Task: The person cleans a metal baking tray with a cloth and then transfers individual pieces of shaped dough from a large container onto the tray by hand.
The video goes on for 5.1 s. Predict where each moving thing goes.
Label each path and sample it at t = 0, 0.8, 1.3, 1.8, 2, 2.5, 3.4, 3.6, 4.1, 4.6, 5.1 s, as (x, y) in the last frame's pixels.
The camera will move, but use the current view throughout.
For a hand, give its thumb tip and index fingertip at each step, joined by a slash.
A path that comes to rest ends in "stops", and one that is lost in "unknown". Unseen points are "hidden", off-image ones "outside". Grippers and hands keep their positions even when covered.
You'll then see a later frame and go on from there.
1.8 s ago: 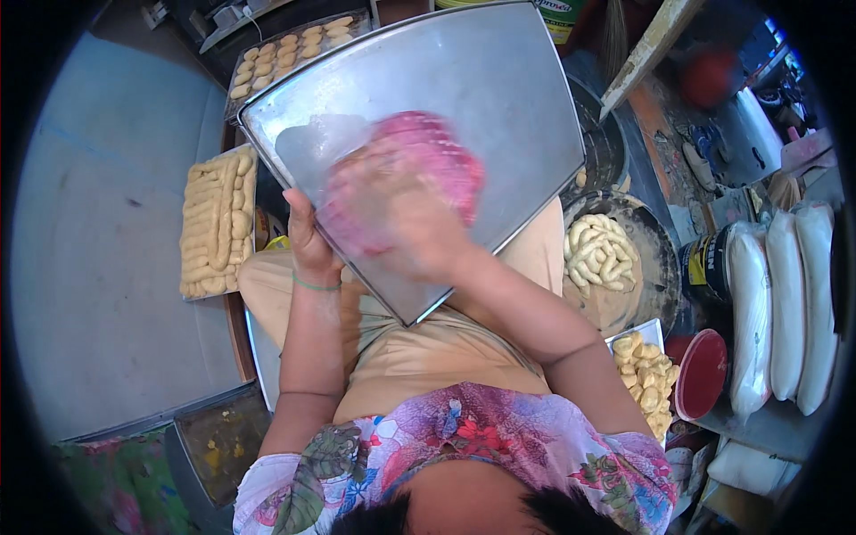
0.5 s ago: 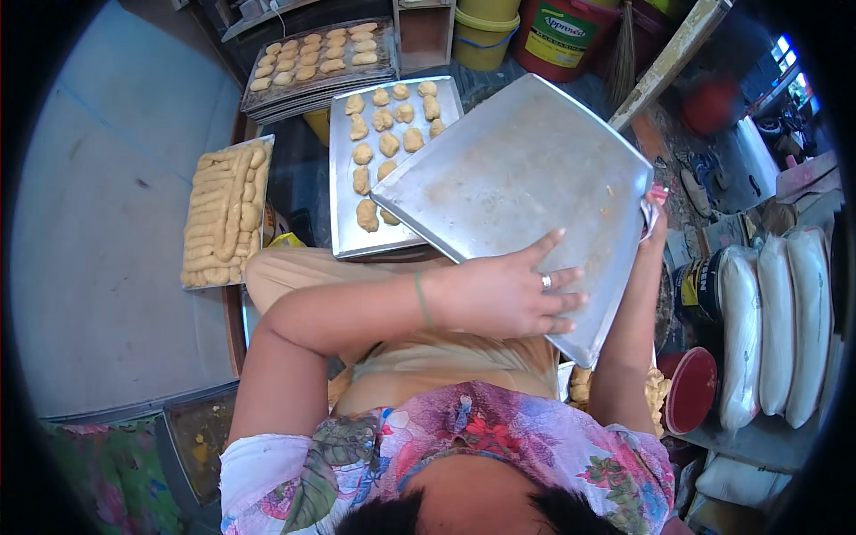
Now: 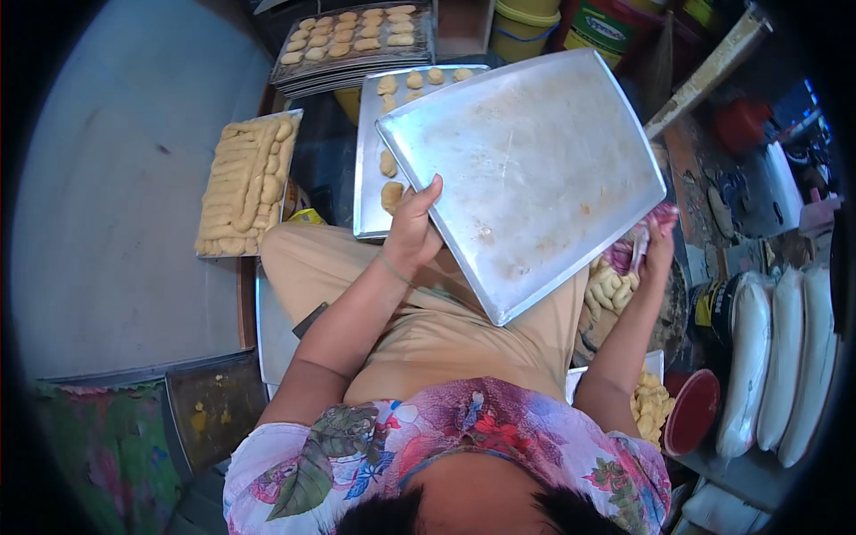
metal baking tray: (524, 177) (442, 145) (431, 148) (427, 148) (427, 148) (427, 148) (427, 148) (434, 147) (435, 148) (428, 146) (425, 148)
pink patterned cloth: (642, 238) (545, 163) (517, 149) (573, 124) (608, 208) (570, 256) stops
dark rectangular dough scraper: (310, 321) (310, 321) (310, 321) (310, 321) (310, 321) (327, 341) (497, 239) (493, 221) (455, 83) (447, 212) (431, 172)
left hand: (442, 176)/(454, 162) (343, 212)/(358, 207) (366, 221)/(361, 202) (352, 218)/(342, 203) (305, 291)/(292, 276) (318, 351)/(311, 337) (369, 175)/(353, 159) (377, 174)/(356, 157) (382, 178)/(370, 155) (369, 177)/(361, 165) (367, 178)/(364, 167)
right hand: (653, 217)/(651, 209) (533, 145)/(534, 128) (509, 141)/(512, 129) (579, 118)/(584, 99) (601, 234)/(607, 189) (513, 273)/(506, 210) (521, 247)/(502, 214) (516, 233)/(493, 197) (469, 86)/(457, 71) (470, 220)/(444, 189) (448, 167)/(428, 144)

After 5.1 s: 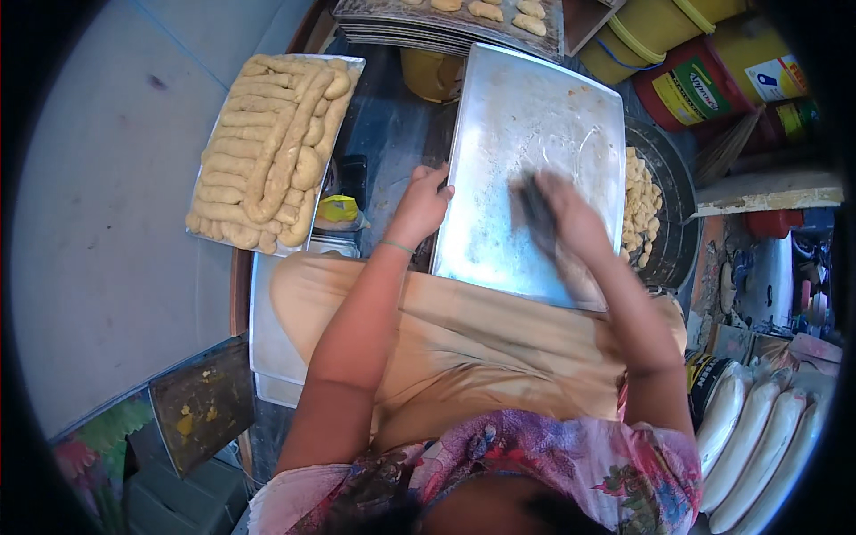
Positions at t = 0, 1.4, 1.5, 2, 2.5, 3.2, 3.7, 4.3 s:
metal baking tray: (535, 174) (545, 181) stops
pink patterned cloth: (664, 390) (664, 390) (641, 387) (678, 352) (571, 247) (636, 247) (506, 100) (572, 89)
dark rectangular dough scraper: (535, 207) (395, 390) (392, 386) (399, 384) stops
left hand: (454, 185)/(448, 164) (365, 372)/(363, 360) (361, 372)/(354, 359) (436, 204)/(428, 189) (462, 184)/(451, 171) (452, 158)/(452, 170) (455, 158)/(452, 183) (450, 176)/(441, 189)
right hand: (553, 208)/(540, 171) (630, 373)/(662, 317) (624, 381)/(657, 338) (678, 331)/(682, 321) (543, 238)/(542, 211) (619, 252)/(622, 229) (479, 105)/(466, 87) (550, 75)/(544, 57)

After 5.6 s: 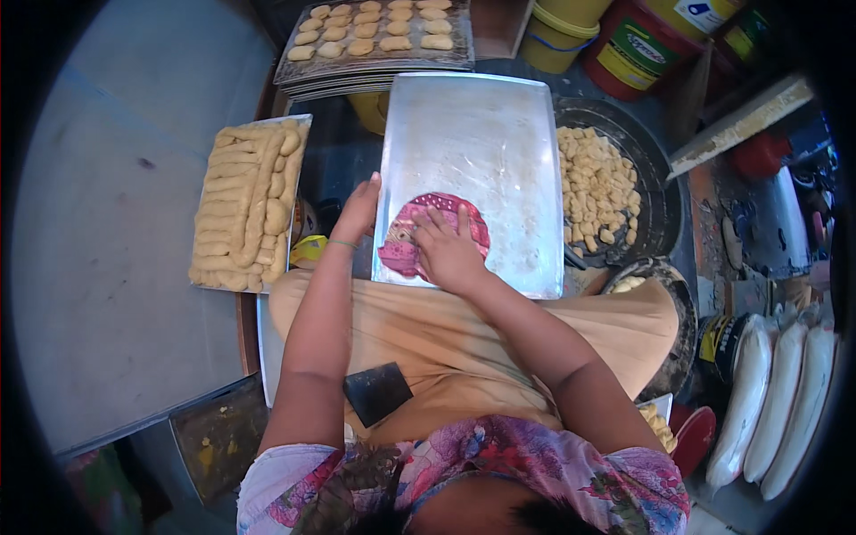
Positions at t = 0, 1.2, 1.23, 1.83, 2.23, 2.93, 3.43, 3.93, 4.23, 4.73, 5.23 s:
metal baking tray: (471, 181) (458, 189) (461, 188) (470, 185) (475, 183) (454, 186) (460, 180) stops
pink patterned cloth: (435, 235) (526, 185) (528, 199) (711, 310) (597, 350) (597, 350) (597, 350) hidden hidden hidden hidden
left hand: (376, 170)/(384, 190) (380, 187)/(377, 195) (378, 188)/(375, 196) (382, 195)/(380, 200) (386, 192)/(383, 196) (375, 201)/(361, 185) (549, 104)/(537, 88) (552, 109)/(537, 99) (550, 110)/(536, 100) unknown
right hand: (424, 247)/(417, 226) (544, 175)/(554, 148) (541, 198)/(551, 168) (714, 323)/(723, 309) (627, 312)/(639, 283) (433, 161)/(456, 127) (594, 165)/(611, 164) (514, 204)/(530, 196) (571, 214)/(588, 201) (570, 189)/(577, 195) (525, 216)/(544, 193)

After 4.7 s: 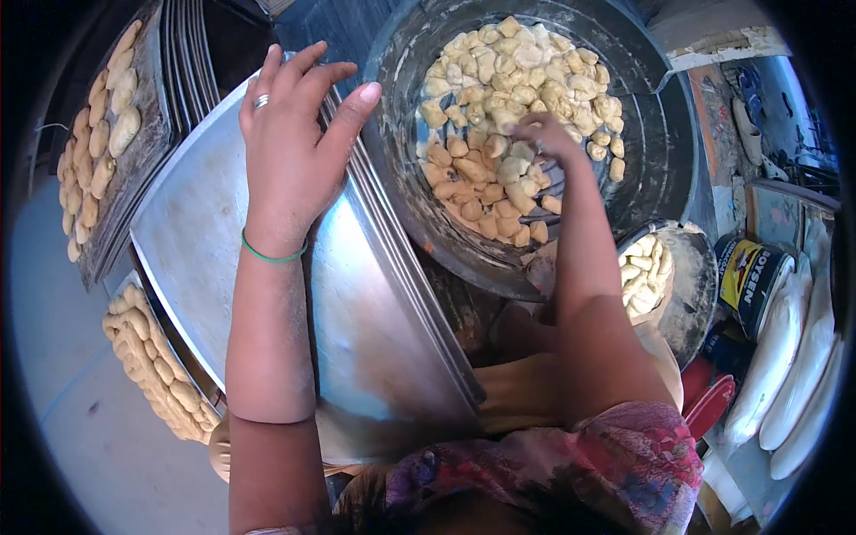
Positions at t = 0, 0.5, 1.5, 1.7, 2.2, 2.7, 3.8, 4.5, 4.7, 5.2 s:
handful of dough pieces: hidden (481, 173) (522, 164) (545, 140) (316, 219) (297, 311) stops
handful of dough pieces: hidden hidden hidden hidden hidden (539, 133) (563, 127) (268, 259) (252, 265) (272, 251)
right hand: (513, 126)/(529, 122) (456, 189)/(476, 142) (506, 166)/(520, 145) (542, 145)/(562, 135) (342, 270)/(331, 191) (524, 120)/(545, 104) (564, 132)/(580, 98) (316, 306)/(232, 291) (342, 361)/(263, 357) (448, 184)/(434, 155)

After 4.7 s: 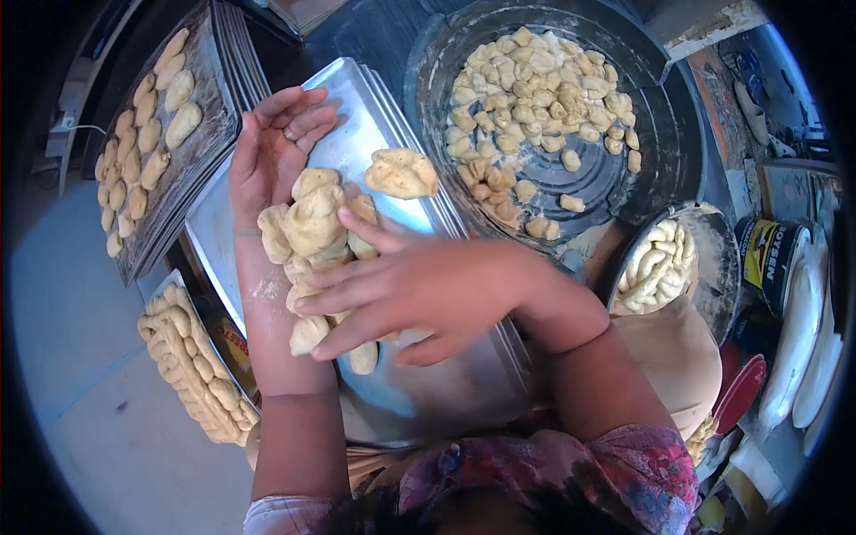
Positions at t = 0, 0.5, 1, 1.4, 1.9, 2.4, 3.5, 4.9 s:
handful of dough pieces: (316, 241) (333, 230) (333, 230) (333, 230) hidden hidden hidden hidden
handful of dough pieces: hidden (478, 166) (511, 144) (405, 58) (359, 290) hidden hidden hidden
round dough piece: hidden hidden hidden (269, 256) (253, 291) (211, 234) hidden (192, 279)
oblong dough piece: hidden hidden hidden (309, 171) (309, 171) (249, 175) (249, 171) (226, 219)
lumpy dough piece: (401, 173) (401, 173) (401, 173) (401, 173) (401, 173) (401, 173) (401, 173) (312, 149)
left hand: (238, 112)/(300, 84) (241, 109)/(297, 82) (254, 92)/(302, 69) (313, 203)/(304, 182) (266, 251)/(257, 242) (239, 201)/(225, 187) (262, 164)/(236, 144) (310, 314)/(298, 275)
right hand: (405, 325)/(332, 315) (481, 185)/(466, 160) (506, 143)/(509, 129) (437, 83)/(388, 37) (339, 295)/(288, 259) (256, 183)/(250, 161) (388, 110)/(372, 80) (312, 156)/(312, 122)

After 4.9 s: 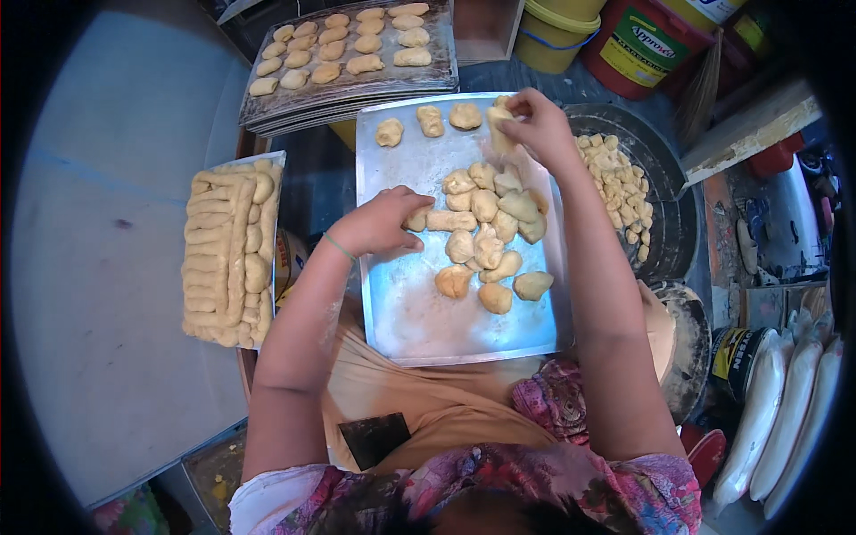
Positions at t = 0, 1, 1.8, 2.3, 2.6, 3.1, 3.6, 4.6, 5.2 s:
round dough piece: (416, 217) (401, 182) (404, 157) stops
lumpy dough piece: (459, 182) (467, 151) (465, 151) (473, 153) stops
long dough piece: (451, 221) (451, 221) (451, 221) (449, 236) (436, 253) (407, 195) (405, 191) stops
round dough piece: hidden hidden hidden (468, 197) (468, 197) (434, 206) (440, 206) (449, 203) (446, 202)
small oval dough piece: hidden hidden hidden (512, 206) (481, 170) (487, 188) stops
round dough piece: hidden hidden hidden (489, 227) (489, 227) (489, 227) (528, 192) (505, 184) (520, 187)
left hand: (419, 225)/(427, 196) (402, 188)/(397, 164) (446, 178)/(451, 154) (447, 223)/(446, 205) (435, 245)/(439, 222) (415, 207)/(408, 175) (439, 219)/(439, 192) (443, 206)/(454, 192) (420, 189)/(418, 180)
right hand: (496, 127)/(502, 113) (476, 165)/(480, 144) (466, 150)/(464, 139) (508, 212)/(511, 195) (468, 178)/(476, 163) (482, 199)/(479, 185) (525, 204)/(531, 180) (496, 175)/(500, 158) (520, 188)/(529, 174)

